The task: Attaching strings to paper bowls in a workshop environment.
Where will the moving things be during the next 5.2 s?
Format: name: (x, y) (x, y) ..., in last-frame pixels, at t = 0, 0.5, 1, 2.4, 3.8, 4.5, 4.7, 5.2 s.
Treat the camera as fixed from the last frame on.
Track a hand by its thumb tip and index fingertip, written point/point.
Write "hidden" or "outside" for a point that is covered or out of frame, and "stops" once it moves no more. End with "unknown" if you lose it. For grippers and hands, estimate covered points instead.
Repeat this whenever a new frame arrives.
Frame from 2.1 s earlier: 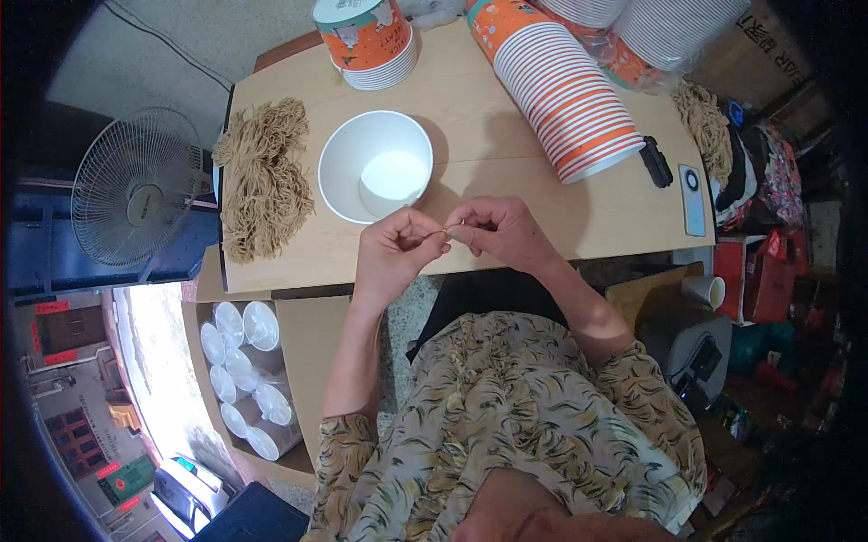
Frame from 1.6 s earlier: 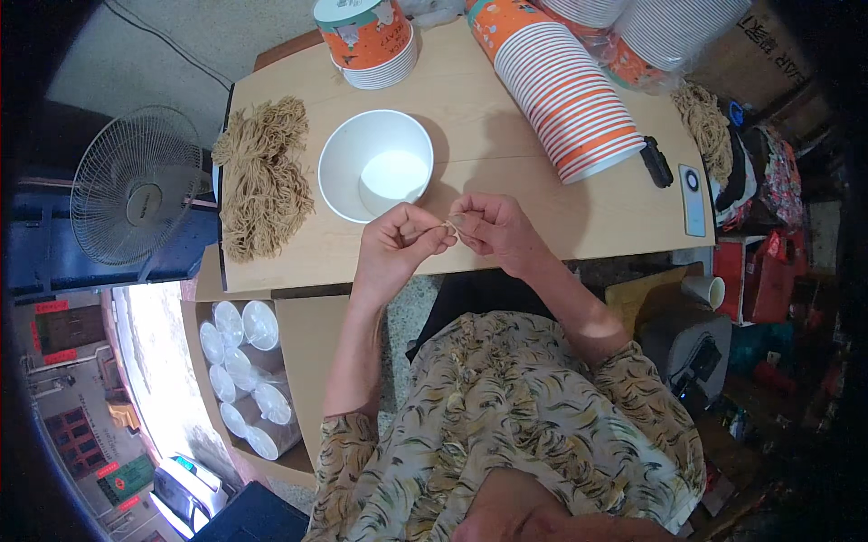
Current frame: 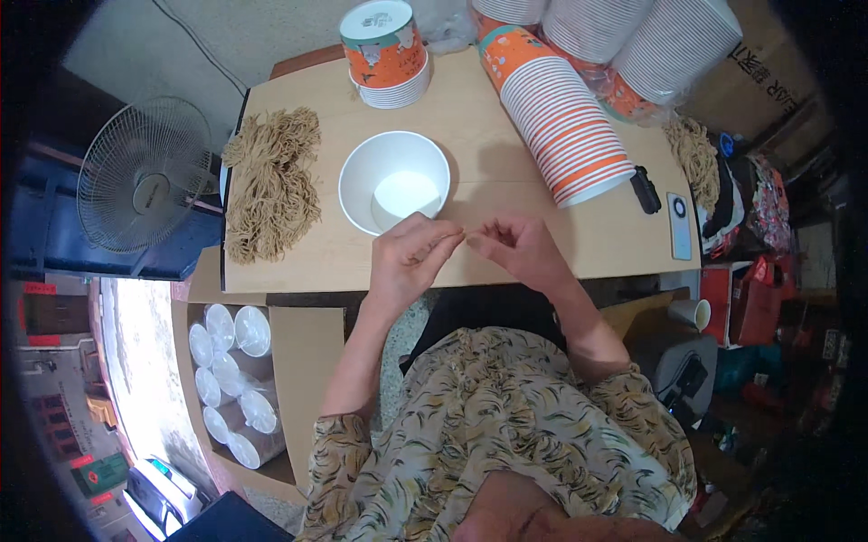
white paper bowl: (393, 182) (393, 182) (393, 182) (383, 173) (397, 174) (397, 174) (397, 174) (417, 186)
piece of tan string: (465, 234) (471, 238) (482, 243) (486, 242) (439, 166) (422, 199) (425, 188) (451, 170)
left hand: (455, 241)/(456, 229) (461, 242)/(460, 230) (463, 247)/(469, 239) (417, 220)/(417, 212) (457, 236)/(460, 231) (459, 268)/(460, 263) (459, 253)/(461, 244) (422, 253)/(425, 234)
right hand: (474, 238)/(480, 242) (485, 250)/(486, 251) (496, 247)/(501, 255) (556, 267)/(558, 268) (504, 183)/(489, 178) (489, 251)/(485, 252) (497, 223)/(493, 226) (482, 207)/(482, 197)

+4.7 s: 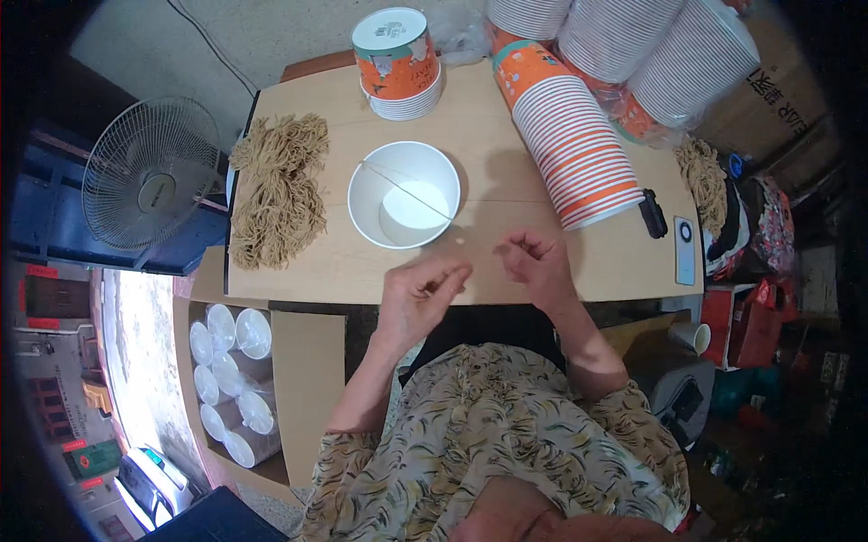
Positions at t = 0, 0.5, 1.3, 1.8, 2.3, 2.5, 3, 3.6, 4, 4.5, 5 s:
white paper bowl: (404, 194) (424, 205) (428, 229) (430, 231) (392, 217) (399, 215) (404, 217) (418, 208) (414, 204) (407, 200) (417, 207)
piece of tan string: (431, 207) (459, 192) (434, 228) (437, 228) (405, 213) (399, 211) (406, 227) (415, 219) (413, 210) (417, 193) (425, 202)
left hand: (463, 277)/(465, 268) (426, 272)/(429, 254) (423, 290)/(425, 272) (425, 292)/(427, 274) (413, 272)/(426, 256) (414, 270)/(428, 253) (424, 271)/(431, 255) (430, 262)/(436, 258) (425, 240)/(433, 242) (432, 241)/(439, 242) (426, 246)/(434, 248)
right hand: (502, 248)/(498, 250) (488, 233)/(488, 223) (455, 270)/(459, 268) (453, 275)/(459, 273) (466, 245)/(460, 226) (472, 257)/(474, 242) (446, 270)/(447, 267) (451, 275)/(451, 268) (452, 272)/(452, 265) (442, 251)/(434, 240) (442, 231)/(442, 238)

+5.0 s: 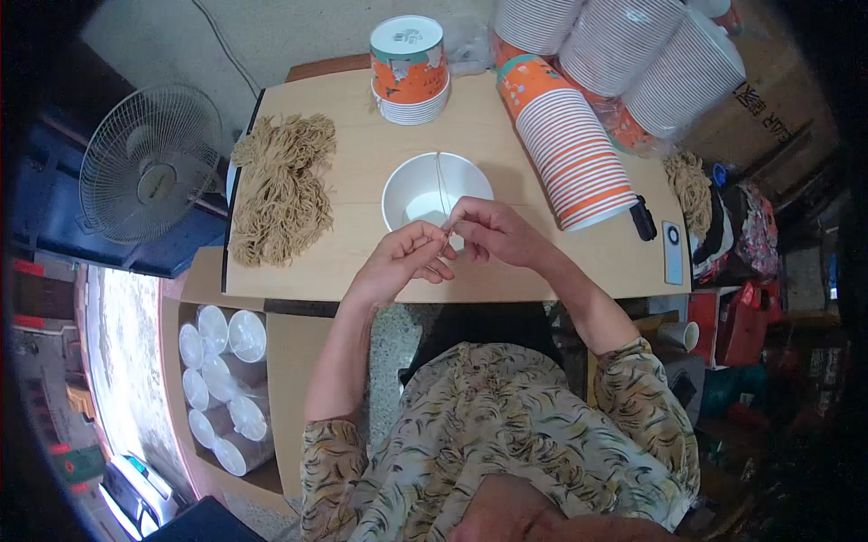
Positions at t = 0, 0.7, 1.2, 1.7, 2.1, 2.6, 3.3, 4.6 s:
piece of tan string: (443, 198) (455, 184) (462, 182) (461, 197) (459, 198) (469, 186) (476, 189) (483, 202)
right hand: (456, 227)/(456, 233) (456, 224)/(458, 229) (457, 218)/(455, 221) (447, 217)/(449, 222) (446, 219)/(446, 221) (448, 225)/(449, 227) (456, 231)/(457, 233) (472, 243)/(471, 237)

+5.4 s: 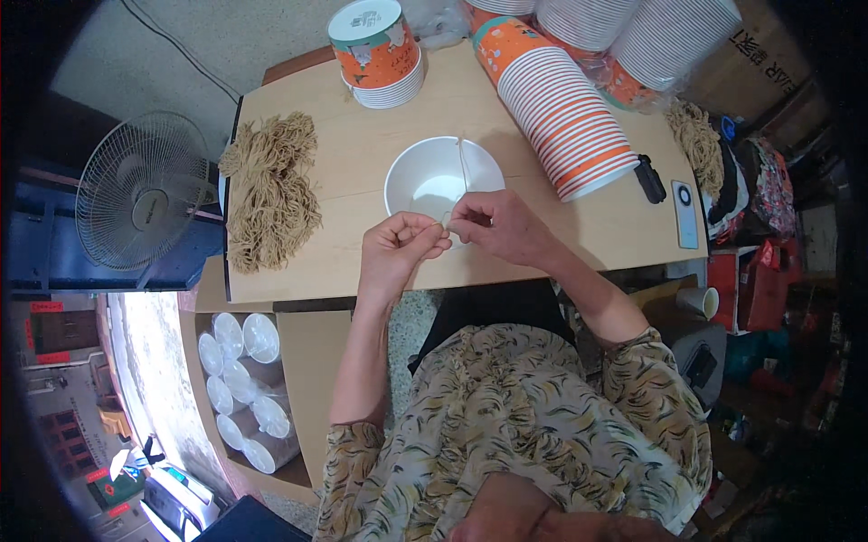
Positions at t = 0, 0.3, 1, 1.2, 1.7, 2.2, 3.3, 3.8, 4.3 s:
piece of tan string: (464, 182) (464, 181) (469, 179) (464, 164) (479, 177) (483, 176) stops
right hand: (459, 227)/(460, 227) (452, 225)/(452, 224) (454, 222)/(450, 223) (463, 192)/(457, 197) (452, 229)/(452, 228) (456, 233)/(459, 230) (463, 214)/(459, 215) (458, 218)/(453, 219) (454, 225)/(454, 223)

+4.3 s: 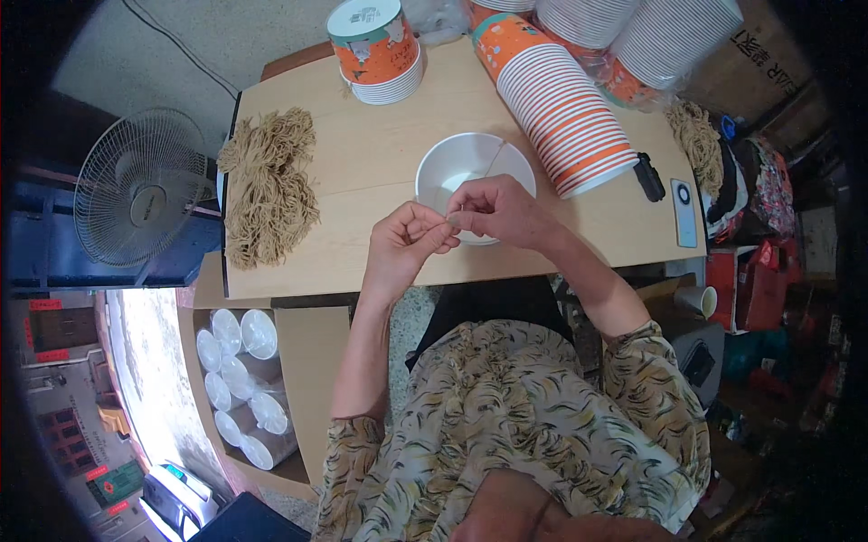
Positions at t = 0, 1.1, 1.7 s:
piece of tan string: (488, 169) (490, 161) (476, 193)
right hand: (453, 221)/(453, 219) (460, 204)/(459, 203) (498, 178)/(496, 180)

